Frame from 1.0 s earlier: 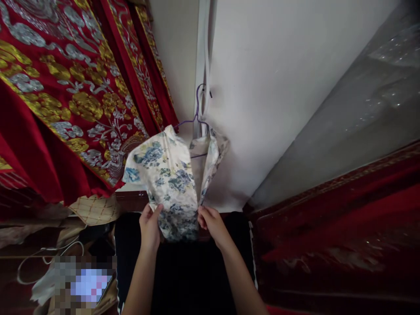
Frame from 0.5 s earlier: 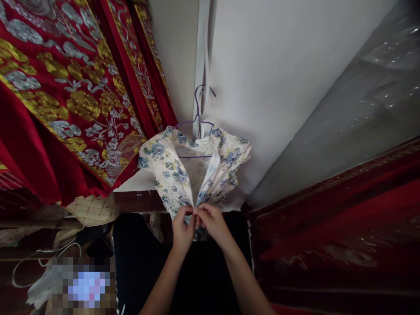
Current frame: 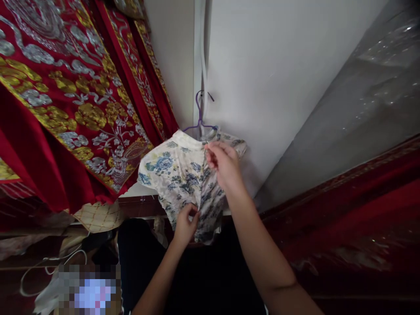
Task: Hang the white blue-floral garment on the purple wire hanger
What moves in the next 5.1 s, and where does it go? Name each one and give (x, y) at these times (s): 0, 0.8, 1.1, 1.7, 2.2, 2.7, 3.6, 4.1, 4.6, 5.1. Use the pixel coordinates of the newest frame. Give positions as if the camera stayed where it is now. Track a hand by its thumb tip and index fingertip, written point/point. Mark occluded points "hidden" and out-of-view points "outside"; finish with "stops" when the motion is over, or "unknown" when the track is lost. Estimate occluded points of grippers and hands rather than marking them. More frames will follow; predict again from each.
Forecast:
white blue-floral garment: (192, 181) (187, 180) (203, 189) (206, 215) (210, 232) (197, 205) (200, 192) (208, 186) (209, 184) (203, 186)
left hand: (201, 212)/(200, 214) (124, 155)/(129, 156) unknown
right hand: (209, 144)/(207, 149) (202, 191)/(205, 196) (213, 206)/(215, 213) unknown

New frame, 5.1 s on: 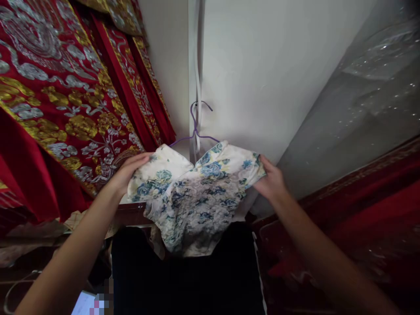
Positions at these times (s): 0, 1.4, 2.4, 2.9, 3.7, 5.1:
white blue-floral garment: (197, 194) (189, 183) (188, 199) (199, 189) (194, 190) (205, 221)
purple wire hanger: (196, 136) (221, 116) (201, 138) stops
right hand: (261, 153)/(241, 151) (238, 167)/(248, 144) (203, 224)/(206, 238) (203, 235)/(207, 249) (214, 163)/(209, 172) (208, 224)/(204, 234)

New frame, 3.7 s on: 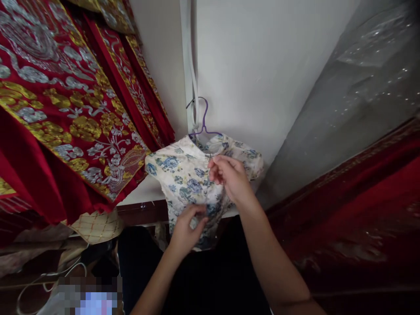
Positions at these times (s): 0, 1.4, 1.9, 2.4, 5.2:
white blue-floral garment: (197, 186) (209, 214) (212, 242) (189, 202) (153, 225)
left hand: (205, 218)/(207, 214) (180, 202)/(182, 201) (205, 221)/(205, 195) (169, 231)/(165, 231) unknown
right hand: (215, 158)/(210, 166) (212, 217)/(209, 228) (210, 226)/(206, 223) (208, 162)/(201, 151) (247, 233)/(233, 189)

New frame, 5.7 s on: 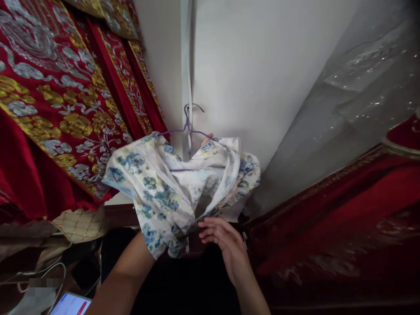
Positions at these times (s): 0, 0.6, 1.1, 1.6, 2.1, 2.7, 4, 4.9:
white blue-floral garment: (158, 205) (172, 194) (185, 189) (186, 186) (182, 182) (190, 197) (185, 218) (185, 199)
right hand: (216, 228)/(207, 221) (189, 217)/(190, 233) (185, 223)/(188, 237) (192, 151)/(191, 160) (187, 175)/(188, 183) (191, 222)/(194, 233) (194, 193)/(185, 192) (216, 172)/(210, 164)

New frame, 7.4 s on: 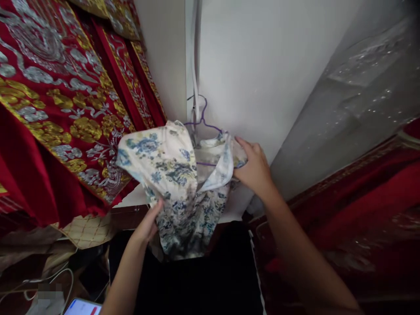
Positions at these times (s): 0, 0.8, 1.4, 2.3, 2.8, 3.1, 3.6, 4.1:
white blue-floral garment: (184, 184) (187, 198) (192, 190) (202, 188) (194, 187) (201, 187) (213, 186) (193, 233)
purple wire hanger: (201, 124) (203, 140) stops
left hand: (162, 199)/(168, 194) (187, 237)/(180, 221) (197, 238)/(196, 230) (201, 194)/(200, 181) (164, 152)/(161, 151) unknown
right hand: (228, 166)/(237, 140) (198, 222)/(199, 238) (198, 229)/(200, 247) (213, 158)/(207, 169) (207, 193)/(205, 201) (200, 211)/(200, 222) (215, 209)/(213, 222) (203, 220)/(203, 229)

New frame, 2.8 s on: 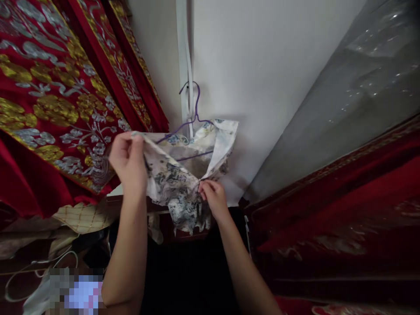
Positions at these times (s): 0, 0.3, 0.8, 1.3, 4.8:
white blue-floral garment: (187, 175) (195, 175) (207, 174) (187, 220) (216, 179)
purple wire hanger: (196, 122) (196, 122) (196, 122) (196, 122) (189, 116)
right hand: (201, 181)/(199, 189) (194, 199)/(193, 210) (209, 197)/(206, 210) (198, 207)/(197, 216) (294, 171)/(274, 161)

